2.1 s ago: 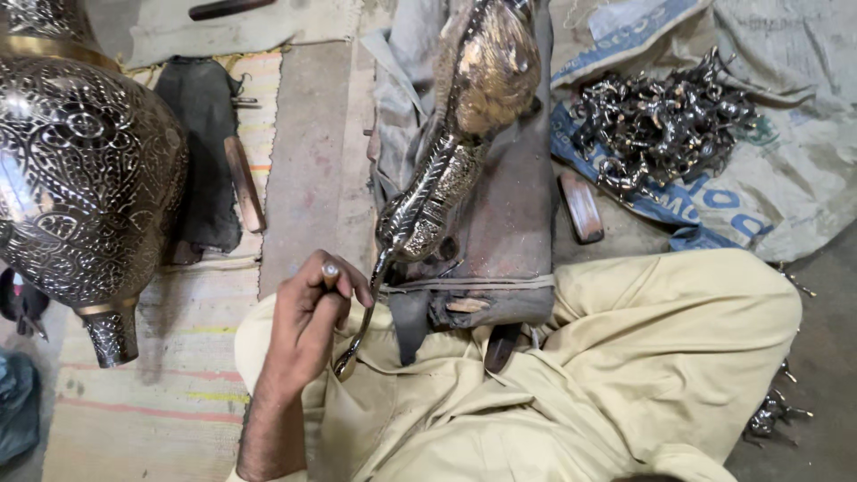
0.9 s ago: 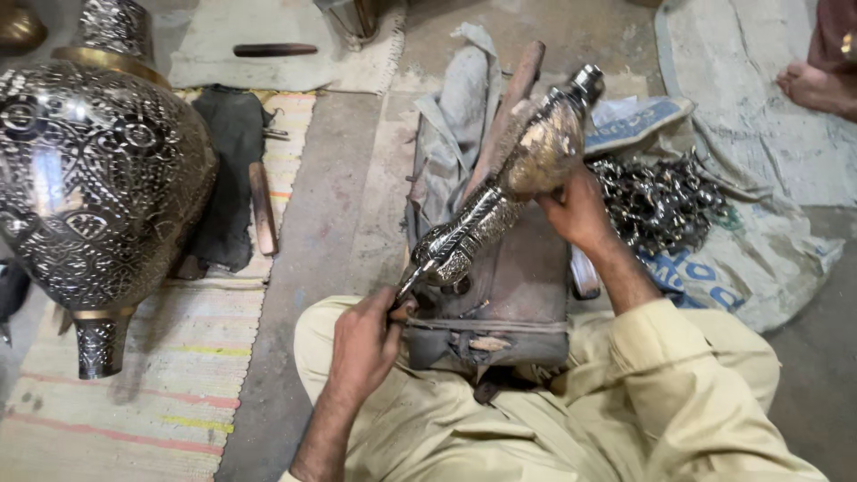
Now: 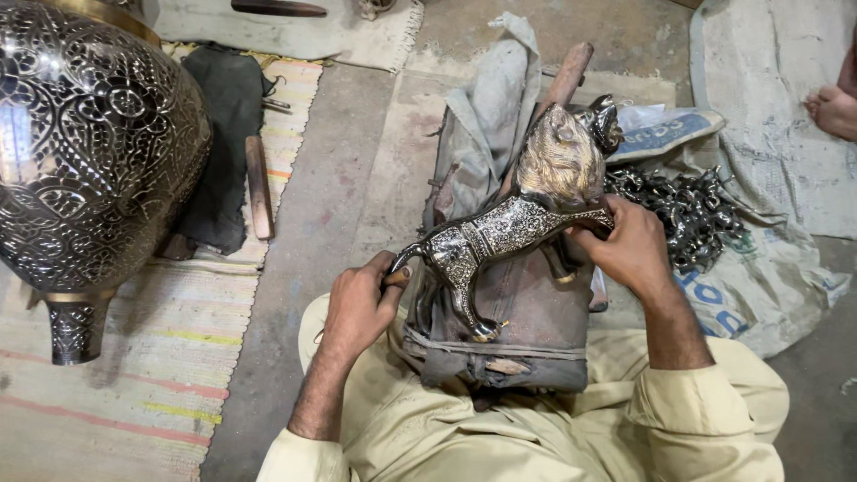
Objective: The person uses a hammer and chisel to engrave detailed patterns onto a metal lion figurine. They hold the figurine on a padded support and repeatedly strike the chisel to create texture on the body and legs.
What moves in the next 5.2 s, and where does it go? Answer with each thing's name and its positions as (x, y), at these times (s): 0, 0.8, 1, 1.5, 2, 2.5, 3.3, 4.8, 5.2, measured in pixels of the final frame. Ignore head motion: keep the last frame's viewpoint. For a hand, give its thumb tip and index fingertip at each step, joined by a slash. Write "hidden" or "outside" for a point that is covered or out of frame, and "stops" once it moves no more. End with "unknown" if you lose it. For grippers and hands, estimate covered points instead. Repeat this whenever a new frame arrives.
metal lion figurine: (509, 225) (518, 220) (519, 221) (525, 222) (524, 234) stops
small chisel: (395, 278) (404, 276) (406, 278) (372, 289) (424, 374) (444, 357) (405, 264) hidden hidden
grey cord strap: (495, 349) (495, 349) (495, 349) (495, 349) (470, 365) (503, 324) (482, 342) (481, 333) (479, 336)
left hand: (399, 282)/(394, 264) (404, 280)/(397, 263) (409, 280)/(399, 264) (392, 276)/(380, 274) (422, 379)/(426, 352) (427, 357)/(435, 334) (404, 273)/(413, 257) (418, 227)/(416, 224) (399, 276)/(391, 263)
right hand: (573, 231)/(587, 211) (573, 220)/(593, 204) (576, 219)/(597, 202) (584, 227)/(614, 192) (502, 378)/(518, 365) (561, 325)/(566, 322) (498, 347)/(532, 301) (490, 341)/(523, 300) (489, 341)/(522, 300)

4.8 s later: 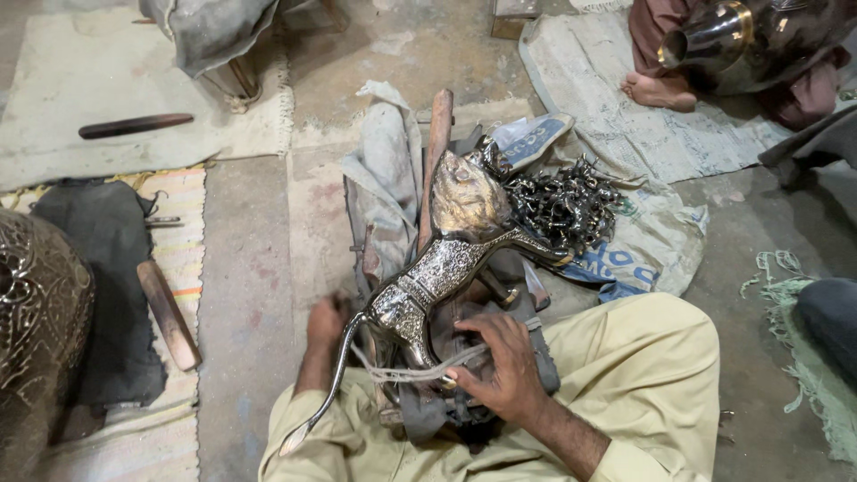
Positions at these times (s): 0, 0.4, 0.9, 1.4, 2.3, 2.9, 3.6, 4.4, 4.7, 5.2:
grey cord strap: (439, 368) (439, 371) (441, 364) (438, 369) (430, 363) (424, 373) stops
left hand: (345, 296)/(343, 294) (343, 350)/(330, 341) (368, 347)/(369, 343) (376, 283)/(374, 275) (370, 327)/(366, 321) (376, 314)/(372, 311) (380, 311)/(376, 312) (376, 309)/(371, 293) (362, 322)/(351, 305) (377, 317)/(375, 304)

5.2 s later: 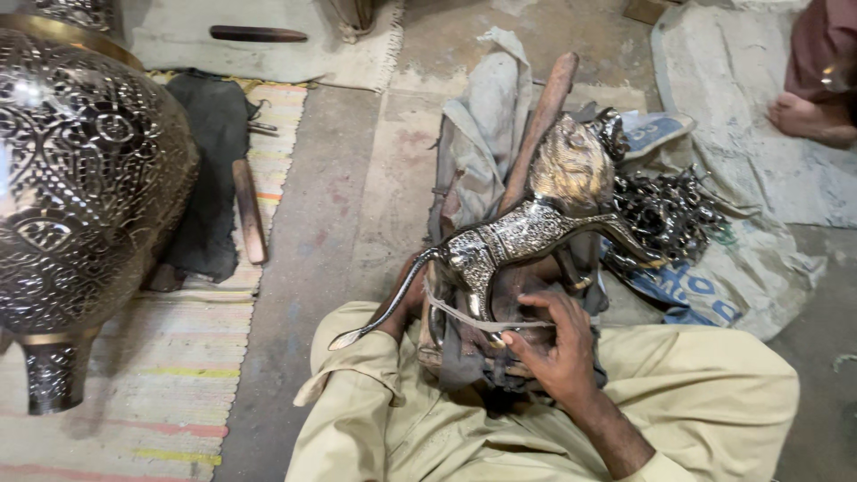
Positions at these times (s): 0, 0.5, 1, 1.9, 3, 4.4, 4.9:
metal lion figurine: (529, 230) (529, 230) (529, 230) (529, 230) (542, 248) (545, 231) (545, 231)
small chisel: hidden hidden hidden (326, 274) (445, 213) (384, 274) (428, 231)
grey cord strap: (487, 325) (486, 325) (479, 323) (508, 319) stops
dark wooden mallet stick: hidden hidden hidden hidden hidden (657, 286) (771, 330)
left hand: (440, 267)/(441, 255) (441, 251)/(443, 238) (455, 254)/(448, 243) (329, 265)/(327, 251) (468, 230)/(438, 207) (405, 295)/(393, 264) (447, 253)/(437, 224)
right hand: (505, 334)/(526, 299) (513, 336)/(531, 303) (515, 329)/(530, 301) (632, 277)/(644, 272) (592, 258)/(612, 249) (682, 274)/(699, 264) (727, 329)/(732, 329)

